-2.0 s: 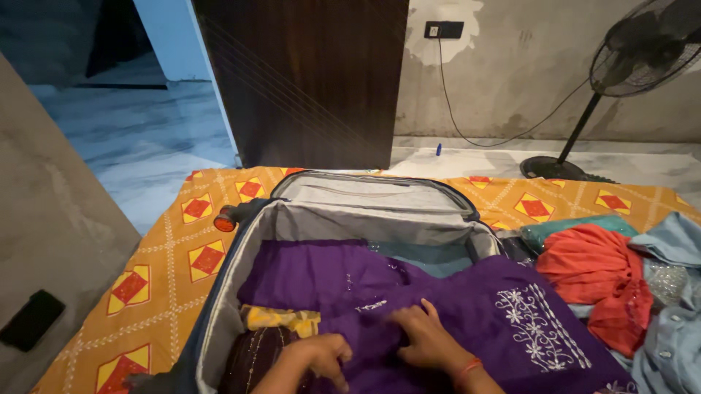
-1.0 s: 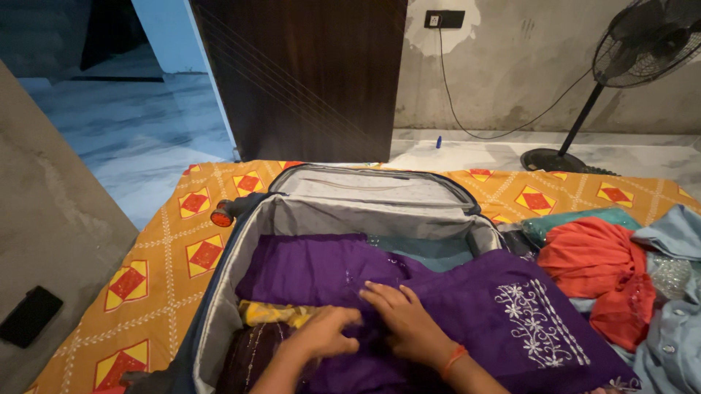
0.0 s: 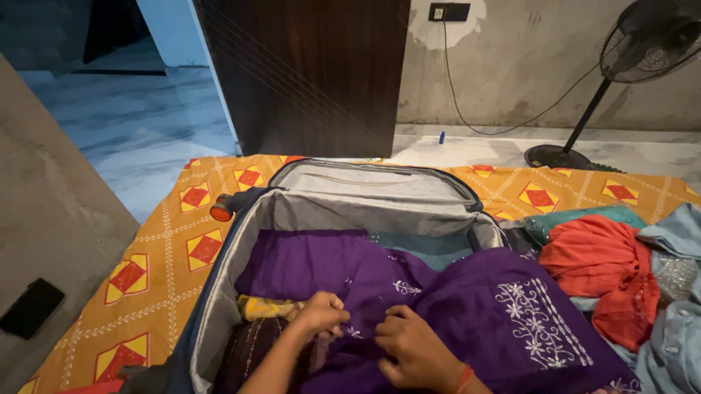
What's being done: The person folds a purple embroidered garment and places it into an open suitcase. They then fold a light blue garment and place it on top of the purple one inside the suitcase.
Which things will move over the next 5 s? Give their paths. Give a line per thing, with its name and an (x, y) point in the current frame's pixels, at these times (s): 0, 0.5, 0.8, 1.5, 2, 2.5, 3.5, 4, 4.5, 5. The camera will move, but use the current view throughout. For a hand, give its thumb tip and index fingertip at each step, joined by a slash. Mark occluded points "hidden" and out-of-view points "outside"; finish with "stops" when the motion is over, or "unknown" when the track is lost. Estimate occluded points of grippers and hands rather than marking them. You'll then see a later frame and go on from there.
purple embroidered garment: (466, 326) (461, 326) (463, 323) (456, 323) (445, 323) (434, 306) (433, 312) (433, 313) (427, 311) (436, 305)
left hand: (346, 316)/(342, 313) (357, 315)/(361, 276) (345, 312)/(358, 308) (363, 316)/(371, 300) (364, 332)/(367, 327) (331, 274)/(322, 315) (328, 317)/(334, 304) (334, 308)/(334, 297) (348, 273)/(338, 287) (356, 305)/(337, 297)
right hand: (381, 365)/(389, 355) (394, 385)/(402, 368) (413, 365)/(410, 347) (445, 335)/(440, 318) (453, 328)/(448, 312) (410, 247)/(399, 240) (382, 270)/(381, 249) (382, 266)/(382, 243) (366, 257)/(370, 263) (407, 241)/(418, 232)

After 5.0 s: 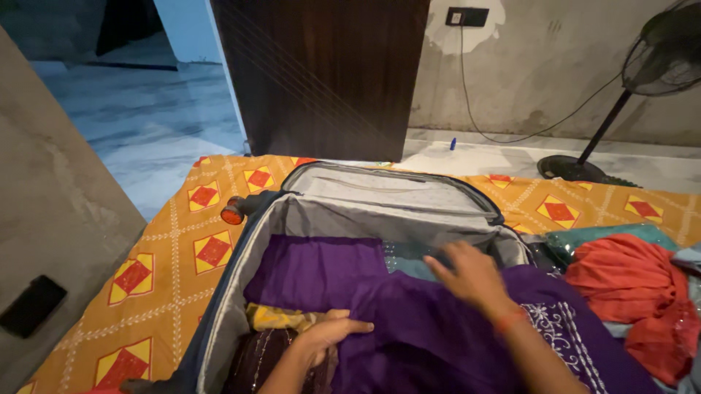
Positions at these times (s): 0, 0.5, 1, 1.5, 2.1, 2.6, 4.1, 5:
purple embroidered garment: (460, 334) (470, 337) (467, 333) (467, 337) (473, 344) (472, 342) (483, 350) (491, 352)
left hand: (371, 329)/(349, 316) (366, 335)/(340, 312) (366, 350)/(340, 320) (370, 327)/(339, 311) (388, 318)/(366, 276) outside/(376, 316) (376, 356)/(392, 329) (371, 335)/(370, 310)
right hand: (431, 262)/(441, 251) (522, 292)/(551, 299) (541, 262)/(555, 268) (554, 294)/(539, 320) (566, 301)/(564, 306) (562, 306)/(563, 309) (506, 363)/(490, 333) (383, 333)/(381, 310)

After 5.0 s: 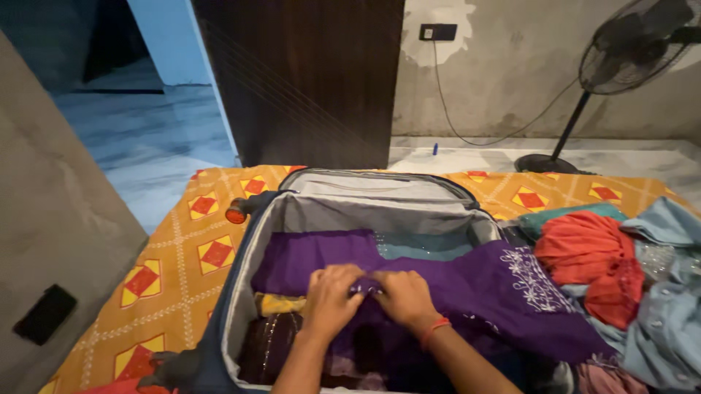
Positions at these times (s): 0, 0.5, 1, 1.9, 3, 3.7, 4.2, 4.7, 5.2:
purple embroidered garment: (460, 298) (463, 298) (463, 298) (452, 303) (445, 302) (449, 320) (436, 312) (432, 307) (423, 281)
left hand: (362, 293)/(360, 272) (385, 322)/(391, 316) (358, 317)/(351, 309) (308, 272)/(305, 296) (315, 324)/(321, 310) (335, 306)/(321, 307) (336, 318)/(329, 309) (339, 310)/(327, 306) (361, 239)/(343, 232)
right hand: (372, 294)/(370, 276) (367, 276)/(369, 270) (376, 310)/(365, 293) (366, 351)/(354, 321) (425, 338)/(425, 309) (445, 342)/(467, 364) (452, 310)/(453, 322) (446, 304)/(446, 307) (458, 263)/(446, 256)

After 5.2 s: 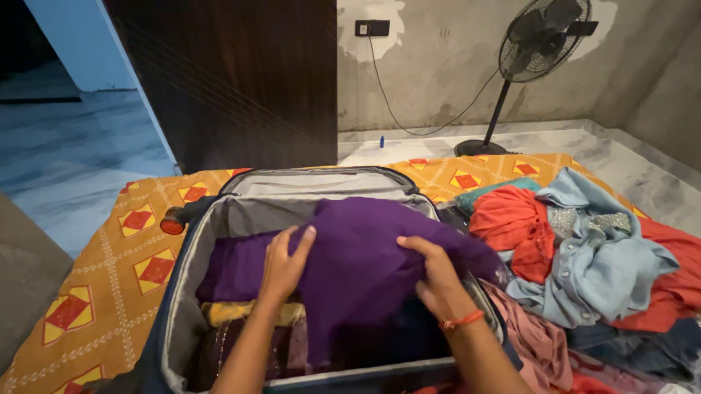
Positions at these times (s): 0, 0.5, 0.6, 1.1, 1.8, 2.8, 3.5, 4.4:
purple embroidered garment: (372, 263) (361, 287) (359, 287) (357, 274) (353, 186) (346, 308) (344, 294) (345, 302)
left hand: (311, 231)/(294, 227) (286, 218)/(329, 263) (286, 227)/(322, 259) (305, 229)/(317, 221) (311, 149)/(283, 127) (317, 327)/(288, 321) (312, 300)/(300, 277) (300, 294)/(281, 302)
right hand: (401, 241)/(390, 237) (396, 242)/(382, 235) (393, 241)/(380, 234) (386, 225)/(378, 225) (379, 146)/(388, 137) (387, 307)/(389, 320) (375, 289)/(376, 272) (376, 276)/(389, 294)

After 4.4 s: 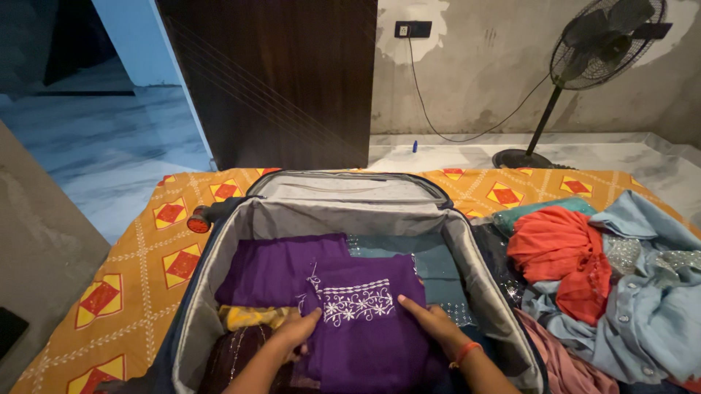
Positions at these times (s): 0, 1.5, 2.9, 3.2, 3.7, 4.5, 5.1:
purple embroidered garment: (367, 323) (369, 306) (400, 280) (400, 284) (392, 302) (401, 271) (404, 271)
left hand: (319, 309)/(299, 314) (333, 292)/(320, 297) (364, 262)/(360, 259) (358, 269)/(352, 259) (356, 279)/(344, 272) (375, 253)/(343, 230) (412, 296)/(385, 236)
right hand: (403, 299)/(415, 317) (402, 304)/(385, 312) (455, 265)/(418, 264) (508, 262)/(448, 256) (428, 294)/(428, 280) (441, 269)/(458, 242) (441, 261)/(448, 235)

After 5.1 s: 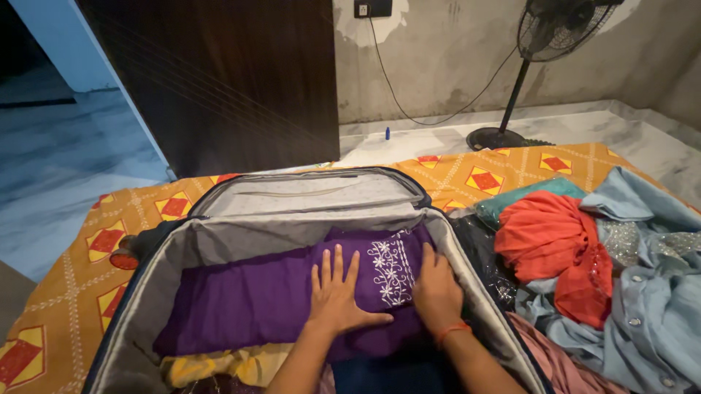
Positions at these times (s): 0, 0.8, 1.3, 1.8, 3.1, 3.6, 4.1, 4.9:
left hand: (389, 321)/(352, 251) (377, 317)/(357, 258) (379, 329)/(358, 261) (382, 366)/(354, 287) (479, 385)/(440, 315) (583, 378)/(537, 302) (621, 360)/(576, 290) (595, 341)/(555, 277)
right hand: (420, 273)/(425, 242) (367, 306)/(371, 275) (365, 306)/(371, 274) (373, 324)/(376, 288) outside/(509, 326) (610, 386)/(658, 326) (643, 362)/(694, 314) (654, 346)/(661, 330)

